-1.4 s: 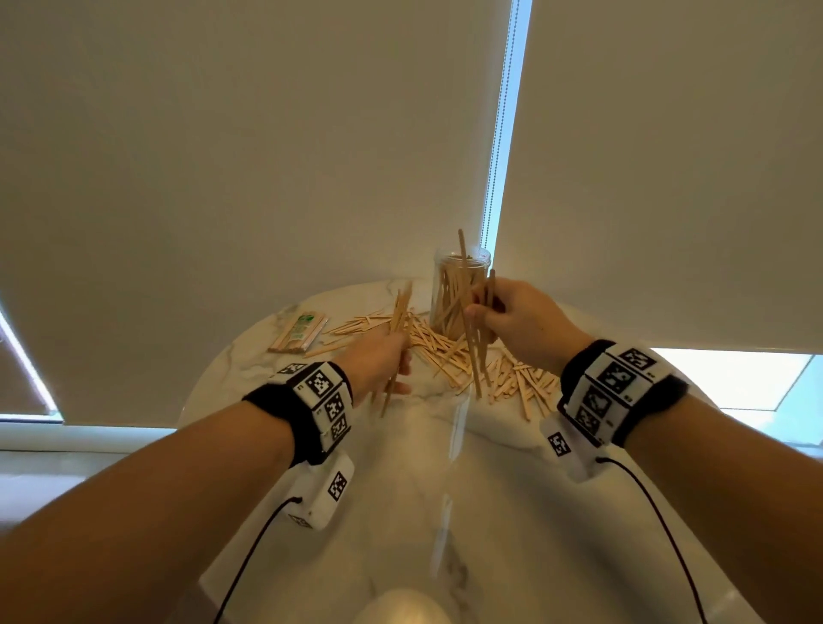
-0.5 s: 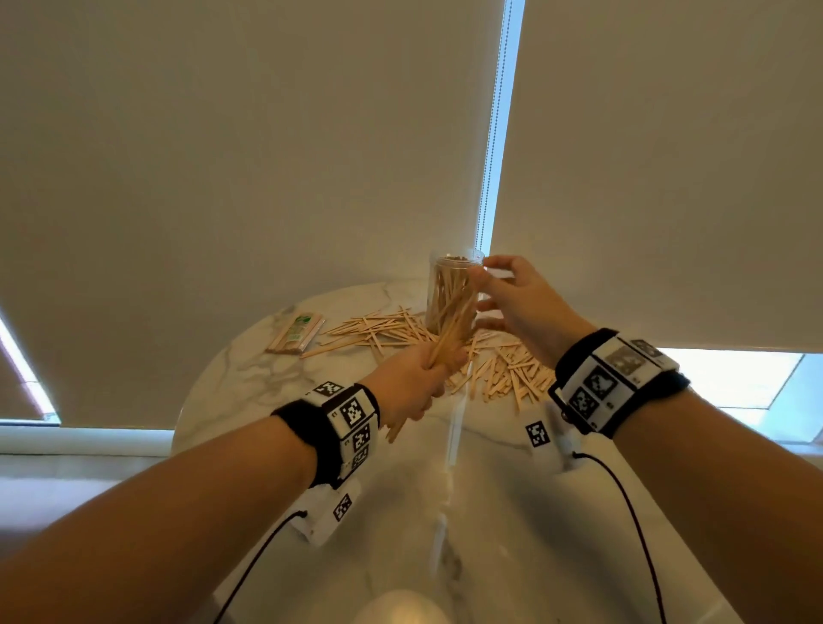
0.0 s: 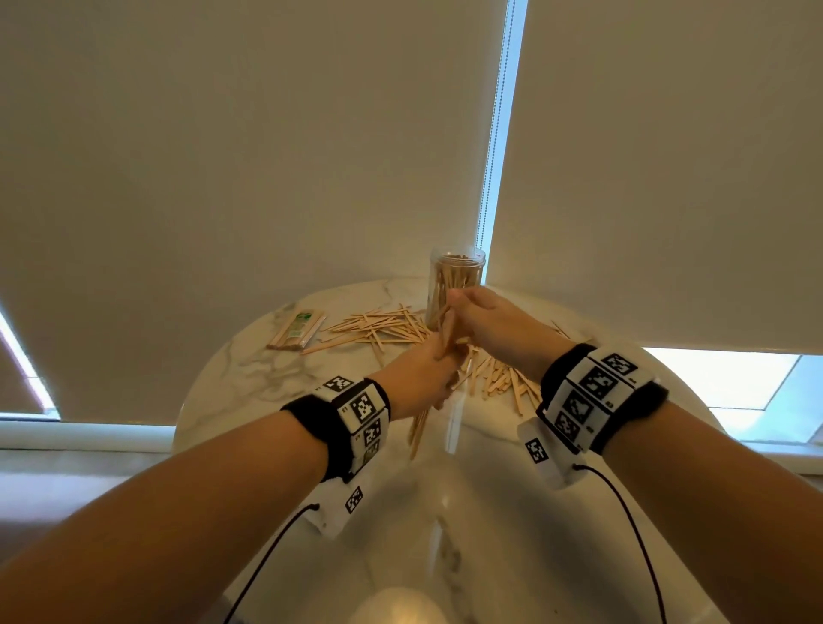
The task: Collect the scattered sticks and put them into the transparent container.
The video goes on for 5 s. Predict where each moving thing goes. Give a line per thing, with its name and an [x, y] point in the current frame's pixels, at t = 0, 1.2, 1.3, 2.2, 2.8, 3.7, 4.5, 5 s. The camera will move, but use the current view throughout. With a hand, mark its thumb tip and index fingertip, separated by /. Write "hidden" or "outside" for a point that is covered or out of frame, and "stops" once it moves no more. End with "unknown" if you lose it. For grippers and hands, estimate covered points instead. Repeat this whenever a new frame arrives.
bundle of wooden sticks: [435, 367] [448, 355] [447, 350] [476, 322] [451, 259] hidden hidden hidden
left hand: [469, 346]/[475, 353] [449, 316]/[440, 338] [440, 312]/[432, 333] [411, 285]/[423, 298] [462, 281]/[427, 244] [463, 279]/[434, 249] [436, 328]/[408, 337] [437, 357]/[423, 352]
right hand: [443, 288]/[441, 304] [448, 378]/[461, 376] [446, 376]/[458, 369] [457, 320]/[482, 339] [446, 252]/[470, 248] [450, 236]/[458, 244] [482, 358]/[511, 356] [486, 374]/[499, 373]

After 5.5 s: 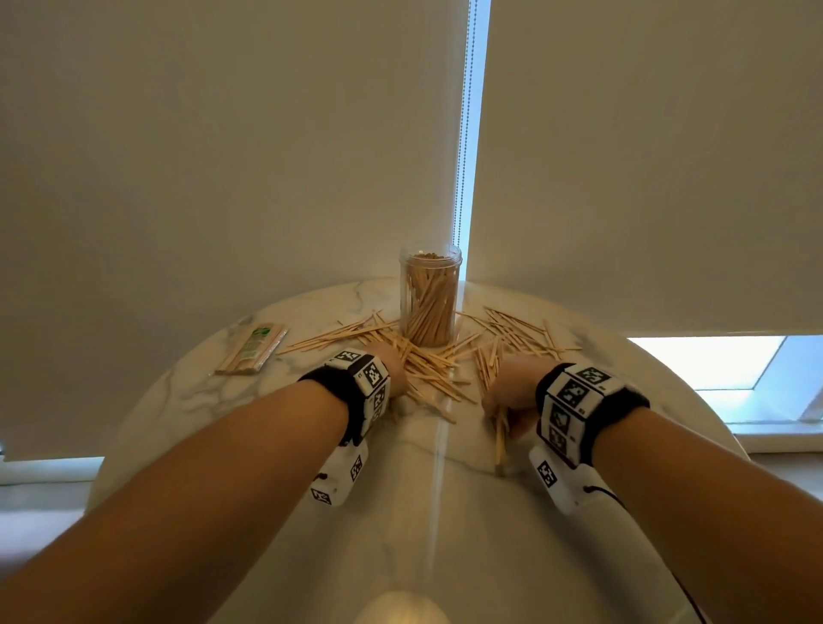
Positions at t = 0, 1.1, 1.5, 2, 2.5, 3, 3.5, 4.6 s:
bundle of wooden sticks: [409, 373] [391, 394] [399, 388] [387, 361] [374, 344] [368, 325] [371, 294] [387, 324]
left hand: [398, 382]/[383, 383] [411, 377]/[415, 397] [430, 376]/[428, 387] [417, 339]/[418, 358] [403, 309]/[403, 336] [368, 289]/[387, 312] [388, 263]/[397, 289] [412, 294]/[415, 324]
right hand: [487, 410]/[497, 415] [404, 423]/[409, 430] [424, 333]/[414, 352] [424, 345]/[433, 348] [426, 337]/[420, 349] [381, 357]/[391, 359] [390, 376]/[403, 388] [397, 351]/[406, 365]

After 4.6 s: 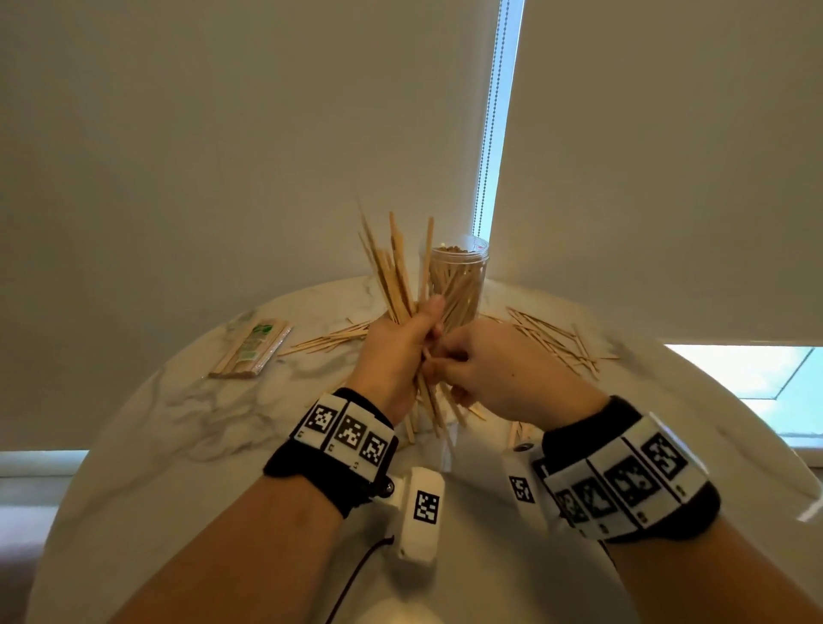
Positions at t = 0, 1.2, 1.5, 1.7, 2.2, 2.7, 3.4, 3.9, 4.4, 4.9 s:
bundle of wooden sticks: [410, 328] [465, 312] [470, 332] [471, 338] [476, 318] [480, 298] [466, 297] [467, 309] [484, 302] [471, 303]
left hand: [440, 293]/[442, 329] [479, 326]/[461, 343] [487, 339]/[470, 342] [487, 344]/[470, 342] [499, 358]/[480, 231] [380, 201]/[386, 238] [405, 226]/[435, 256] [439, 256]/[475, 286] [462, 240]/[456, 298] [469, 251]/[464, 291]
right hand: [422, 361]/[431, 378] [483, 257]/[479, 260] [469, 285]/[466, 322] [472, 291]/[481, 334] [462, 282]/[487, 328] [544, 267]/[547, 316] [503, 274]/[500, 319] [503, 273]/[512, 315] [508, 280]/[513, 304] [499, 273]/[503, 319]

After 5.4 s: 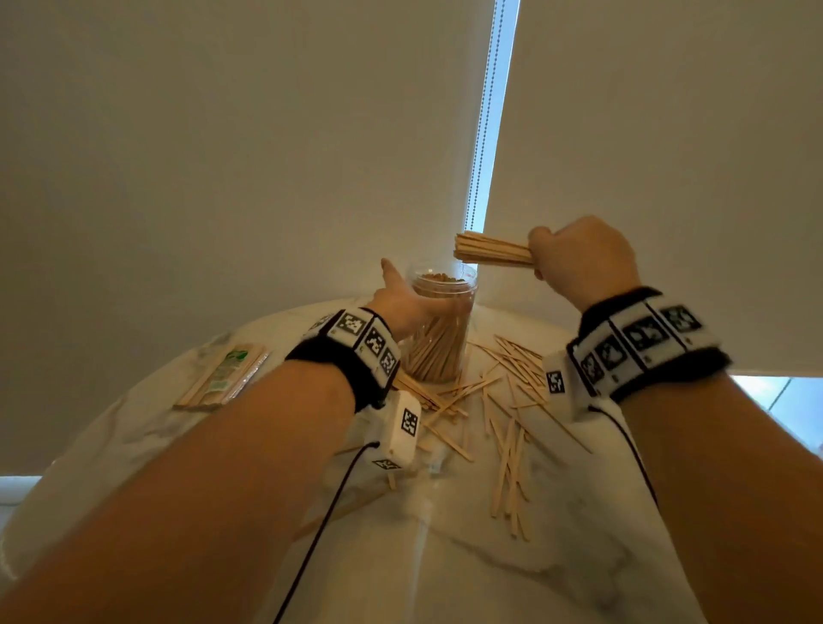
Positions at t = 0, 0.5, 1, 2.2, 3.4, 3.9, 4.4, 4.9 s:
bundle of wooden sticks: [507, 253] [449, 291] [441, 294] hidden hidden hidden hidden hidden
bundle of wooden sticks: hidden hidden hidden hidden [508, 484] [548, 513] [539, 518] [538, 519]
left hand: [484, 303]/[384, 259] [467, 312]/[408, 268] [467, 311]/[407, 270] [464, 315]/[404, 269] [389, 436]/[341, 420] [367, 500]/[347, 486] [411, 417]/[365, 392] [389, 461]/[383, 433]
right hand: [541, 231]/[547, 269] [434, 259]/[459, 261] [428, 263]/[433, 267] [442, 279]/[432, 283] [483, 453]/[536, 453] [530, 492]/[538, 484] [533, 494]/[526, 482] [532, 506]/[527, 493]

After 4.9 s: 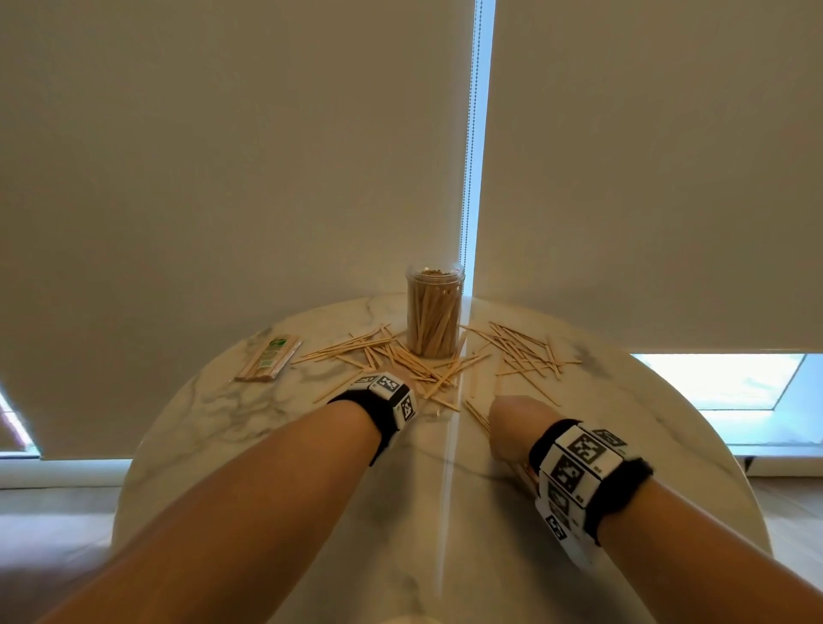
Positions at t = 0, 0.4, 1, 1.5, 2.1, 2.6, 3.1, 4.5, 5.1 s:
bundle of wooden sticks: [505, 446] [479, 440] [441, 381] [366, 360] [375, 343] [393, 394] hidden [449, 380] [414, 365]
left hand: [396, 412]/[392, 394] [379, 409]/[369, 396] [406, 352]/[392, 385] [356, 314]/[375, 338] [383, 330]/[400, 336] [428, 392]/[424, 405] [360, 350]/[329, 340] [355, 378]/[349, 384] [398, 334]/[406, 364]
right hand: [499, 435]/[499, 429] [494, 446]/[495, 447] [441, 395]/[439, 391] [370, 419]/[393, 402] [372, 426]/[376, 428] [383, 350]/[387, 383] [391, 366]/[418, 359] [451, 404]/[458, 397] [409, 360]/[406, 372]

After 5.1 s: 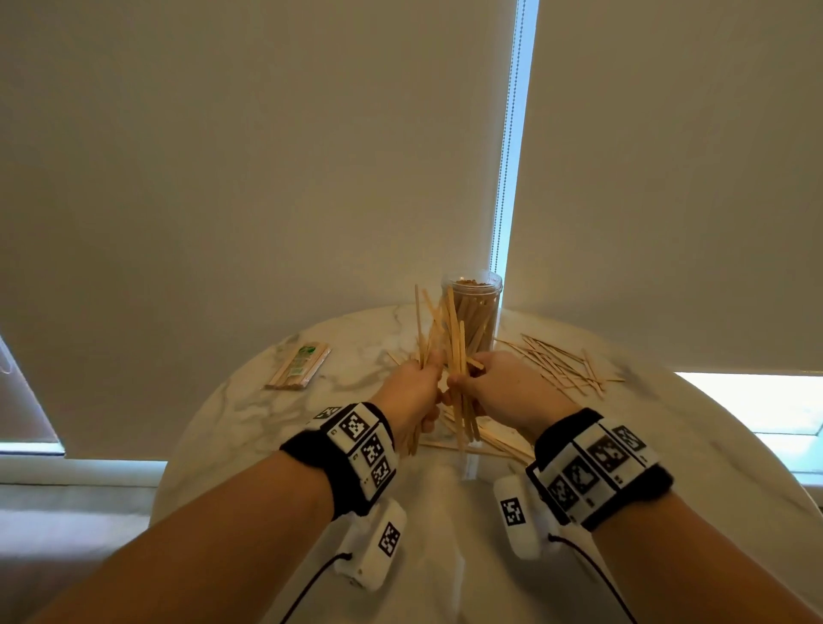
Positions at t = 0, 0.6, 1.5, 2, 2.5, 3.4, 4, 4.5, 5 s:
bundle of wooden sticks: [455, 380] [425, 368] [463, 343] [454, 357] [425, 333] [474, 367] [458, 362] [466, 358] [500, 311]
left hand: [439, 347]/[446, 378] [435, 349]/[449, 371] [499, 339]/[482, 352] [482, 325]/[479, 348] [411, 295]/[419, 306] [467, 328]/[474, 352] [430, 326]/[446, 342] [434, 317]/[457, 329] [427, 323]/[434, 315]
right hand: [451, 374]/[448, 387] [445, 379]/[434, 390] [487, 277]/[473, 269] [453, 296]/[447, 287] [432, 372]/[438, 368] [480, 382]/[486, 374] [453, 379]/[466, 368] [469, 377]/[477, 368] [483, 313]/[505, 334]

